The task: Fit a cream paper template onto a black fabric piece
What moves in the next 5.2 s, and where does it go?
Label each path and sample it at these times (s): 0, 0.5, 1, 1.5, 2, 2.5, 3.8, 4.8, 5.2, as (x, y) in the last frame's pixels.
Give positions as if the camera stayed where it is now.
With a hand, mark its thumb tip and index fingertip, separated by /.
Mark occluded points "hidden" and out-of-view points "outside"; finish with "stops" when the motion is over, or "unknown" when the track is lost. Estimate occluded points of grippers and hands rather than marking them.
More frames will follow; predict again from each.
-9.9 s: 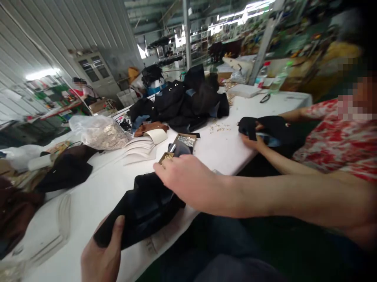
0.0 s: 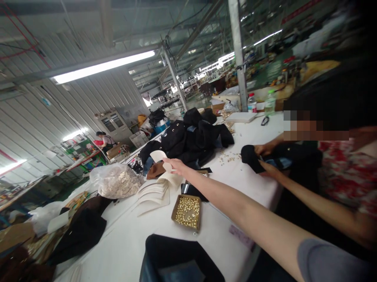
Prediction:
cream paper template: (161, 160) (166, 207) (163, 229) (172, 224) (189, 219) (193, 220) (210, 213) (207, 210) (202, 212)
right hand: (164, 157)/(167, 161) (172, 213)/(171, 185) (187, 259)/(175, 221) (197, 246)/(187, 221) (214, 247)/(210, 225) (221, 248)/(216, 226) (239, 240)/(225, 204) (234, 234)/(226, 224) (237, 230)/(219, 214)

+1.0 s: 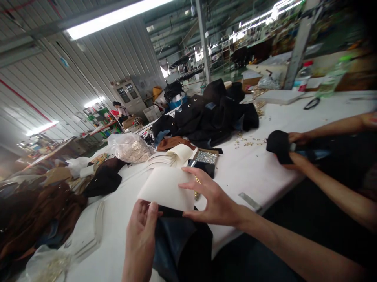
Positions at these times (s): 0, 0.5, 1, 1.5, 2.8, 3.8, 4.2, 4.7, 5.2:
cream paper template: (167, 190) (177, 188) (193, 188) (197, 189) (214, 186) (212, 183) (206, 184) (208, 182) (184, 199)
left hand: (155, 199)/(155, 196) (164, 194)/(162, 205) (176, 188)/(173, 193) (182, 188)/(173, 187) (191, 169)/(181, 179) (189, 173)/(181, 182) (189, 173)/(180, 180) (165, 186)/(150, 170) (158, 235)/(132, 221)
right hand: (186, 215)/(180, 186) (196, 209)/(190, 188) (211, 213)/(212, 196) (218, 215)/(218, 197) (238, 214)/(233, 182) (234, 207)/(228, 199) (238, 205)/(224, 189) (241, 203)/(227, 198) (217, 209)/(204, 210)

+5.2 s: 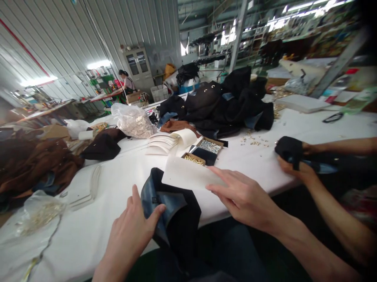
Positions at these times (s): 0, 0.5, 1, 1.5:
black fabric piece with blue lining: (171, 213) (174, 213) (171, 207) (172, 193)
cream paper template: (190, 175) (190, 180) (211, 157) (212, 200)
left hand: (158, 200)/(134, 184) (156, 208)/(152, 190) (150, 178)/(151, 168) (162, 159)/(161, 168)
right hand: (222, 189)/(208, 188) (221, 193)/(210, 194) (247, 185)/(237, 179) (248, 228)/(239, 223)

